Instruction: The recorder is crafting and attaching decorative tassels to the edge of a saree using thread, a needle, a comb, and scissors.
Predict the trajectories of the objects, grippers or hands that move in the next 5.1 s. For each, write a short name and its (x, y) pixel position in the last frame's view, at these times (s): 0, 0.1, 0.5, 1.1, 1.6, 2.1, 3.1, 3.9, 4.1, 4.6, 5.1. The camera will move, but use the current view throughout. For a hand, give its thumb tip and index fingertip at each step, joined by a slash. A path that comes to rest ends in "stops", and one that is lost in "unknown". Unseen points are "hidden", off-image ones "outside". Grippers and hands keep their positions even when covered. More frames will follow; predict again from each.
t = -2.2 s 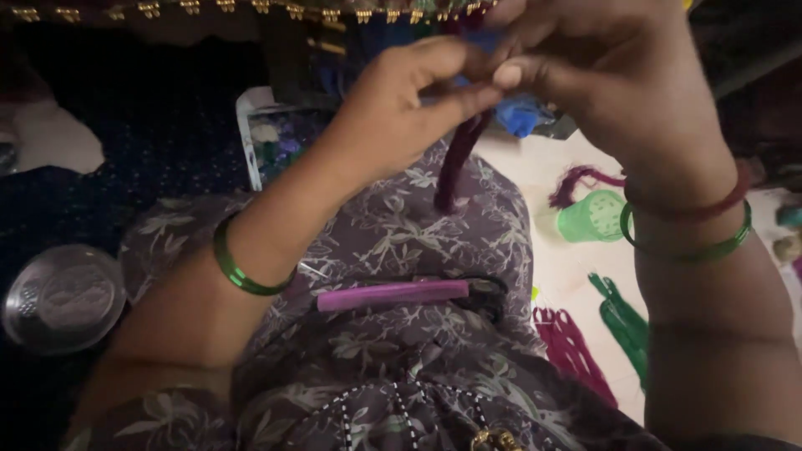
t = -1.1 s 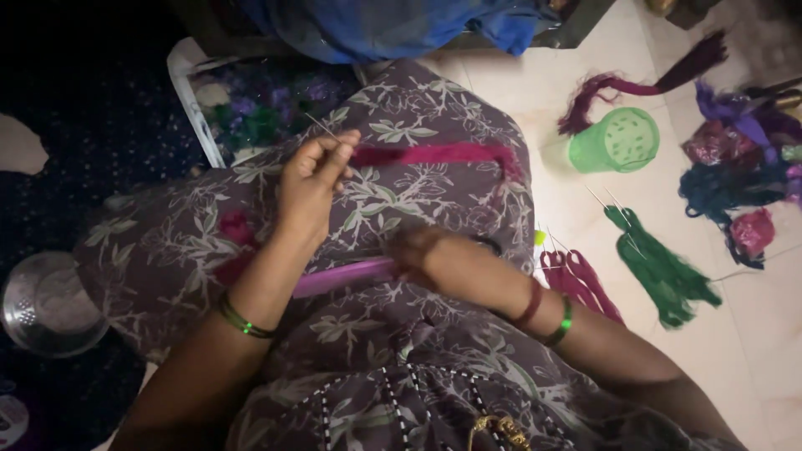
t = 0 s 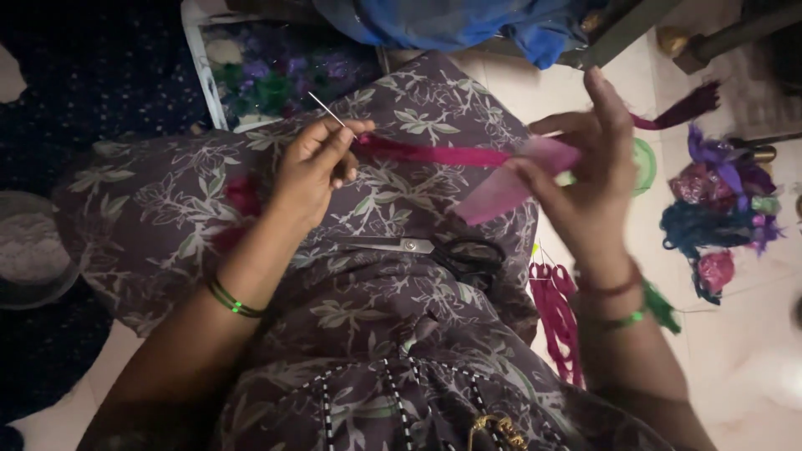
pink comb: (514, 182) (485, 166) (391, 187) (519, 103) (556, 133) (462, 182) (584, 179) (427, 226) stops
magenta thread bundle with needle: (432, 154) (418, 151) (474, 158) (445, 153) (442, 179) (437, 180) (392, 167) (369, 175) (366, 180) (325, 166) (201, 233)
left hand: (344, 130)/(359, 131) (344, 131)/(358, 131) (389, 166)/(395, 134) (363, 160)/(370, 164) (372, 189)/(376, 194) (353, 191)/(358, 196) (270, 151)/(274, 154) (305, 138)/(316, 141) (252, 139)/(261, 145) (162, 159)/(174, 160) (97, 260)/(48, 237)
right hand: (498, 166)/(539, 101) (471, 183)/(496, 149) (426, 205)/(420, 195) (538, 159)/(535, 149) (542, 186)/(541, 177) (523, 203)/(523, 186) (574, 194)/(570, 182) (402, 203)/(384, 186) (454, 191)/(442, 197) (438, 161)/(434, 168) (282, 202)/(286, 191)

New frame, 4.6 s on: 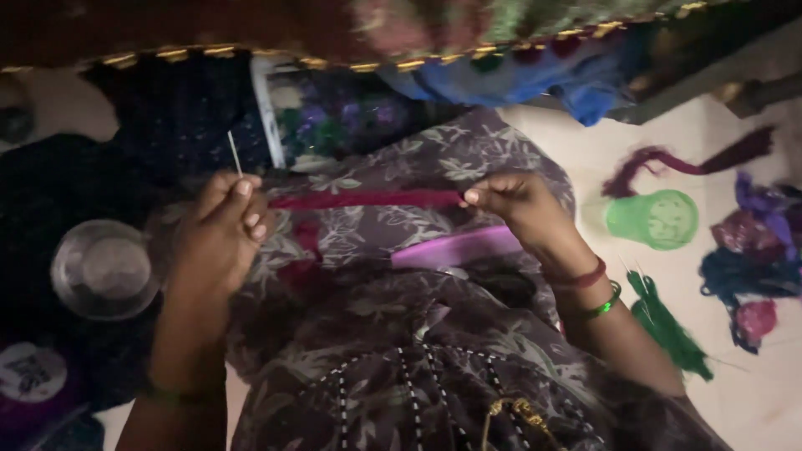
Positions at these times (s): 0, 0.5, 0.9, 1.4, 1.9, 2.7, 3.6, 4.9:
black-handled scissors: (482, 273) (482, 273) (482, 273) (482, 273) (538, 305) (428, 237) (497, 265) (482, 304)
magenta thread bundle with needle: (370, 198) (263, 250) (296, 251) (295, 251) (377, 189) (359, 202) (313, 228) (462, 196)
left hand: (242, 187)/(251, 188) (182, 266)/(152, 244) (402, 219)/(402, 207) (398, 208)/(391, 206) (384, 187)/(377, 188) (360, 169)/(360, 173) (272, 177)/(264, 171) (469, 221)/(466, 214)
right hand: (469, 197)/(465, 203) (331, 227)/(335, 218) (420, 212)/(419, 211) (505, 252)/(505, 240) (572, 352)/(565, 312) (461, 289)/(453, 270) (549, 310)/(536, 280) (485, 182)/(487, 172)

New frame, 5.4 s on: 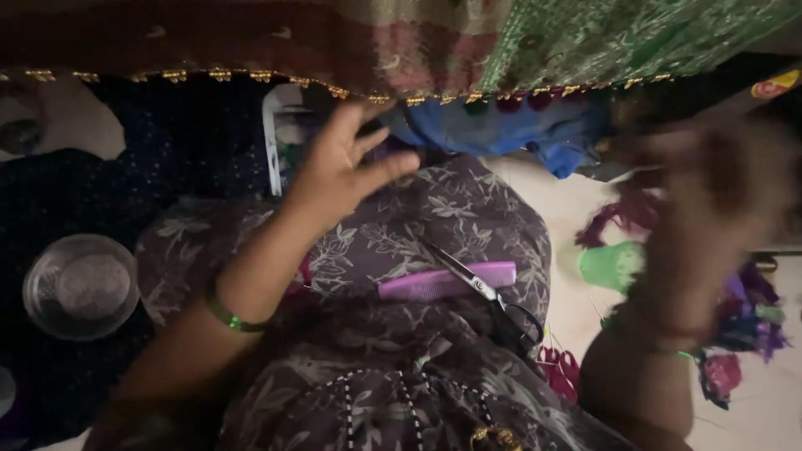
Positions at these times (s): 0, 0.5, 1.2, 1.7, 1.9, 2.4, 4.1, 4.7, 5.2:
magenta thread bundle with needle: (633, 188) (542, 184) (453, 180) (448, 180) (426, 157) (416, 173) (415, 115) (455, 36) (497, 188)
patterned saree with gold beaded edge: (401, 44) (404, 48) (400, 51) (402, 35) (409, 33) (421, 41) (373, 3) (377, 6) (381, 16)
left hand: (408, 164)/(393, 166) (431, 137)/(429, 139) (441, 148)/(428, 146) (378, 110)/(380, 106) (395, 121)/(399, 119) (416, 134)/(417, 126) (407, 112)/(401, 152) (392, 100)/(421, 120) (400, 132)/(404, 123)
right hand: (675, 157)/(667, 138) (457, 151)/(450, 151) (478, 161)/(475, 146) (469, 155)/(468, 151) (444, 155)/(439, 149) (430, 152)/(425, 142) (423, 104)/(429, 95) outside unknown

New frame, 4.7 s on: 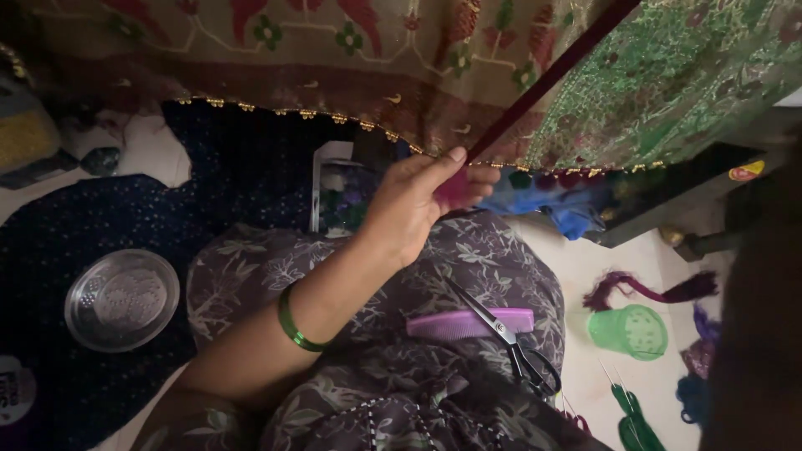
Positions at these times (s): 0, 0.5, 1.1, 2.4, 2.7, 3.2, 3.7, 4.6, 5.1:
pink comb: (470, 323) (470, 323) (470, 323) (454, 319) (552, 194) (536, 202) (506, 263) (451, 313) (451, 313)
magenta thread bundle with needle: (520, 106) (535, 236) (452, 202) (438, 181) (443, 200) (447, 185) (435, 191) (453, 200) (448, 204)
patterned saree with gold beaded edge: (451, 75) (451, 82) (456, 74) (459, 70) (471, 75) (460, 65) (453, 69) (444, 39) (446, 40)
left hand: (454, 151)/(475, 170) (454, 178)/(457, 171) (456, 181)/(466, 182) (451, 138)/(463, 152) (469, 136)/(478, 152) (466, 138)/(470, 150) (462, 143)/(468, 159) (466, 164)/(467, 172) (468, 168)/(469, 170)

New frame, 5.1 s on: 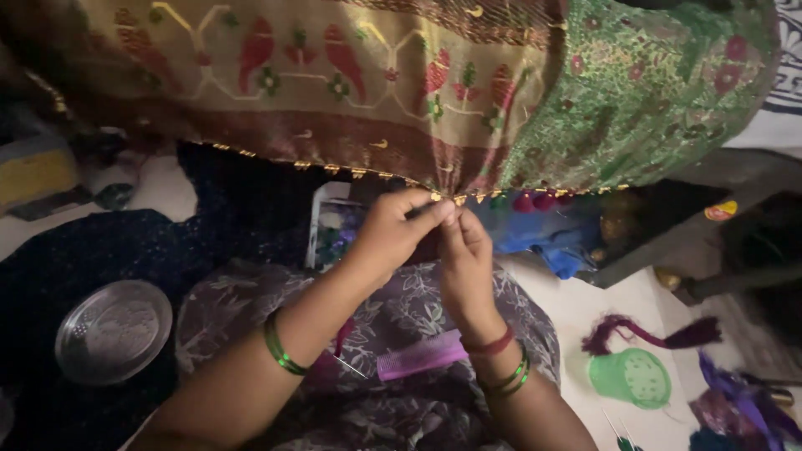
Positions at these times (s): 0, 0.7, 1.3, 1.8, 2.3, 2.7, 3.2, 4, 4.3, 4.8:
magenta thread bundle with needle: (430, 241) (422, 240) (421, 244) (414, 240) (420, 259) (423, 245) (410, 257) (400, 245) stops
patterned saree with gold beaded edge: (426, 94) (426, 95) (432, 101) (423, 111) (434, 124) (427, 126) (434, 126) (434, 90) (434, 94) (444, 116)
left hand: (447, 207)/(449, 209) (443, 212)/(440, 207) (444, 211)/(446, 215) (421, 192)/(431, 197) (432, 211)/(439, 214) (433, 200)/(447, 206) (433, 204)/(444, 212) (414, 201)/(416, 191) (417, 205)/(413, 196) (422, 212)/(424, 204)
right hand: (449, 213)/(437, 225) (515, 161)/(522, 166) (493, 204)/(496, 205) (710, 276)/(692, 273) (430, 266)/(415, 215) (445, 289)/(452, 239) (469, 279)/(471, 251) (403, 182)/(401, 175) (418, 172)/(419, 169) (466, 227)/(457, 210)

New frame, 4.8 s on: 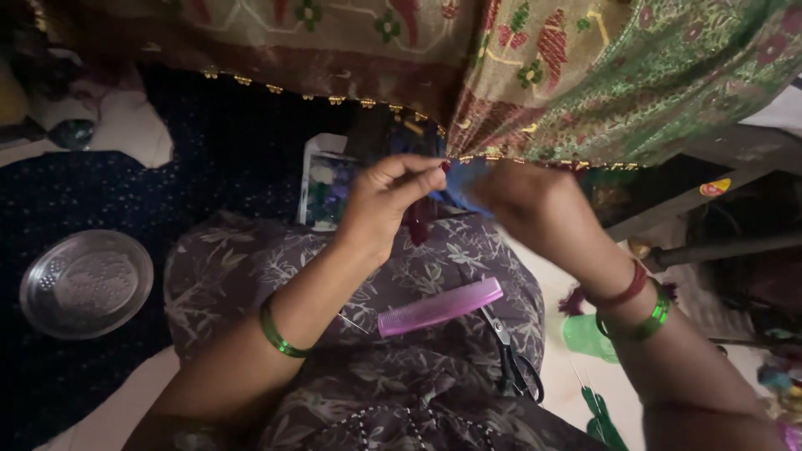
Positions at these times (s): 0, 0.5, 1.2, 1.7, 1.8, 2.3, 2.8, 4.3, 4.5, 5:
magenta thread bundle with needle: (420, 213) (421, 214) (422, 216) (429, 216) (430, 216) (444, 209) (444, 209) (448, 207) (446, 220) (449, 208)
patterned saree with gold beaded edge: (470, 69) (491, 50) (478, 67) (490, 60) (484, 63) (486, 71) stops
left hand: (437, 178)/(439, 169) (436, 174)/(431, 174) (439, 185)/(438, 175) (445, 182)/(445, 174) (447, 183)/(447, 177) (437, 165)/(429, 162) (442, 166)/(435, 161) (453, 192)/(449, 187) (448, 205)/(450, 195) (434, 175)/(459, 150)
right hand: (487, 195)/(480, 176) (446, 139)/(443, 133) (484, 207)/(467, 192) (460, 166)/(454, 154) (472, 170)/(475, 159) (466, 174)/(461, 174) (465, 178)/(465, 177) (478, 182)/(482, 168) (486, 155)/(490, 150) (472, 190)/(474, 188)

